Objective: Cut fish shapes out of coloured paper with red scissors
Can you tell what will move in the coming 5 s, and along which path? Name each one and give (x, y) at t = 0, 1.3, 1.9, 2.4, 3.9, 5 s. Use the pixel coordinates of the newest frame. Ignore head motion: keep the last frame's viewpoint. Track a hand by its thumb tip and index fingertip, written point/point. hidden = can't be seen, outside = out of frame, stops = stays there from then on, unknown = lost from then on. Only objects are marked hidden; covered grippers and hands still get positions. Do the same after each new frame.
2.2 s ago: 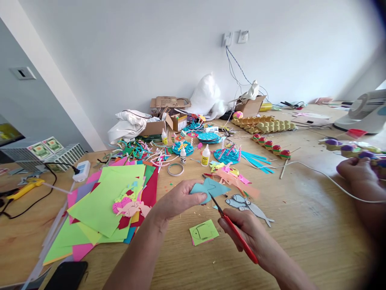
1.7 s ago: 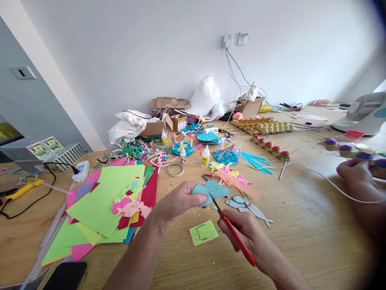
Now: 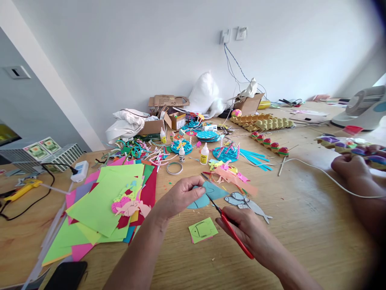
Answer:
light blue paper fish: (207, 193) (210, 191) (214, 192) (216, 192) (220, 194) (220, 199)
left hand: (207, 190)/(206, 197) (210, 185)/(208, 187) (209, 185)/(207, 194) (211, 185)/(209, 195) (215, 188)/(210, 198) (214, 187)/(208, 199)
right hand: (211, 218)/(232, 232) (213, 208)/(214, 231) (214, 208)/(216, 232) (213, 207)/(214, 231) (209, 207)/(218, 231) (210, 209)/(221, 233)

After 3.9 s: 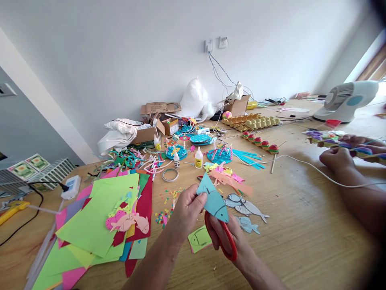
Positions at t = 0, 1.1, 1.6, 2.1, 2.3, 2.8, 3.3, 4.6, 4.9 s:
red-handled scissors: (222, 229) (227, 235) (228, 238) (229, 240) (229, 240) (228, 240) (251, 204) (233, 220) (224, 225)
light blue paper fish: (213, 199) (213, 204) (213, 206) (214, 210) (214, 210) (213, 211) (204, 207) (197, 192) (199, 192)
left hand: (207, 193)/(204, 204) (207, 192)/(203, 205) (206, 193)/(200, 206) (208, 196)/(203, 208) (208, 196)/(204, 208) (210, 197)/(207, 207) (204, 196)/(200, 202) (198, 188)/(194, 192) (199, 188)/(197, 192)
right hand: (204, 213)/(215, 238) (205, 216)/(218, 240) (204, 220)/(219, 242) (207, 219)/(217, 243) (206, 219)/(218, 244) (206, 217)/(218, 246) (231, 204)/(232, 204) (216, 209)/(226, 228) (210, 219)/(221, 240)

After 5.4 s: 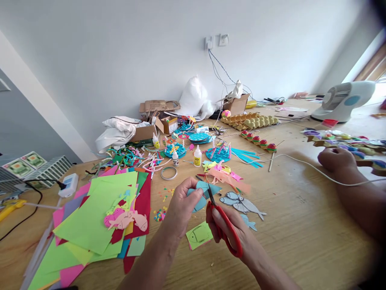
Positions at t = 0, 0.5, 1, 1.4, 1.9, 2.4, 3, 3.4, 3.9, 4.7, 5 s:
red-handled scissors: (221, 220) (221, 218) (222, 218) (225, 218) (226, 221) (225, 221) (225, 221) (227, 221) (231, 229) (220, 215) (215, 221)
light blue paper fish: (204, 193) (206, 194) (207, 194) (207, 196) (203, 198) (207, 196) (207, 196) (207, 197) (203, 201) (195, 183) (190, 187)
left hand: (203, 188)/(202, 194) (205, 190)/(206, 195) (206, 190)/(206, 196) (206, 191)/(206, 197) (204, 194)/(205, 199) (208, 191)/(209, 197) (208, 191)/(209, 197) (208, 193)/(207, 198) (204, 198)/(204, 203) (204, 186)/(203, 195) (199, 186)/(195, 198)
right hand: (208, 207)/(212, 228) (209, 204)/(211, 225) (211, 205)/(211, 226) (211, 207)/(217, 229) (212, 210)/(218, 233) (213, 209)/(217, 230) (214, 208)/(218, 231) (214, 212)/(218, 232) (213, 218)/(227, 239) (209, 203)/(210, 225) (204, 207)/(206, 228)

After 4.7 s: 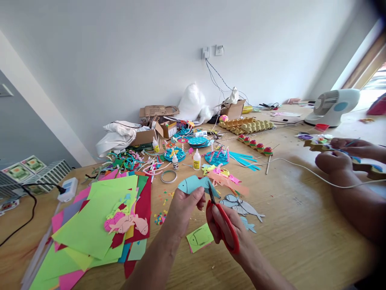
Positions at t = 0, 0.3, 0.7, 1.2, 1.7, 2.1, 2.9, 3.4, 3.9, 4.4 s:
red-handled scissors: (220, 215) (216, 221) (216, 222) (220, 223) (220, 224) (221, 224) (223, 225) stops
left hand: (204, 188)/(204, 196) (199, 188)/(196, 199) (201, 191)/(199, 200) (203, 192)/(201, 201) (203, 192)/(205, 199) (204, 193)/(207, 199) (204, 195)/(207, 200) (204, 194)/(207, 201) (205, 195)/(208, 200) (204, 197)/(207, 203)
right hand: (209, 204)/(211, 226) (204, 207)/(207, 228) (206, 210)/(208, 228) (206, 211)/(215, 233) (207, 211)/(212, 232) (208, 213)/(213, 234) (208, 215)/(217, 234) (210, 216)/(216, 235) (210, 215)/(217, 235) (210, 218)/(220, 237)

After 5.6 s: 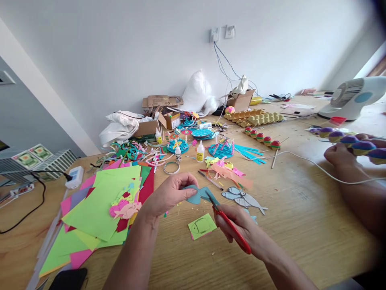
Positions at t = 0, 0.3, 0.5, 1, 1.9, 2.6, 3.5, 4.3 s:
light blue paper fish: (200, 195) (204, 196) (206, 198) (208, 198) (210, 200) (209, 203) (213, 202) (213, 203)
left hand: (199, 192)/(198, 191) (207, 191)/(206, 195) (209, 190)/(206, 196) (211, 188)/(208, 194) (212, 189)/(209, 196) (213, 191)/(205, 199) (218, 189)/(211, 198) (218, 189)/(210, 199)
right hand: (213, 215)/(224, 231) (216, 209)/(222, 230) (216, 209)/(220, 230) (215, 205)/(219, 229) (216, 206)/(221, 229) (218, 210)/(221, 229) (218, 208)/(222, 230) (216, 207)/(222, 229)

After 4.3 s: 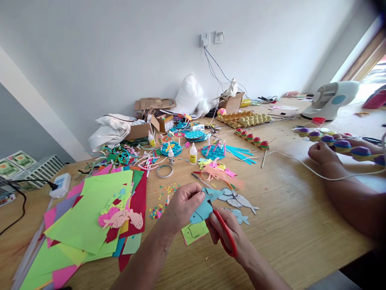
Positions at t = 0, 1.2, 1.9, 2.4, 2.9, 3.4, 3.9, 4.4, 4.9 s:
red-handled scissors: (222, 226) (223, 227) (223, 229) (221, 223) (217, 209) (211, 189) (220, 187) (222, 186) (220, 190)
light blue paper fish: (203, 207) (204, 208) (199, 211) (192, 212) (189, 203) (192, 204) (198, 193) (197, 192) (199, 188)
left hand: (208, 192)/(201, 203) (209, 194)/(203, 204) (204, 200)/(197, 206) (200, 201)/(194, 206) (198, 193)/(193, 198) (200, 193)/(197, 198) (193, 185)/(196, 190) (201, 194)/(199, 200) (191, 181)/(196, 189)
right hand: (207, 211)/(213, 233) (209, 212)/(214, 236) (210, 215)/(219, 241) (208, 215)/(220, 236) (207, 203)/(219, 222) (198, 194)/(202, 193) (206, 189)/(209, 188) (208, 190)/(211, 188) (207, 194)/(209, 191)

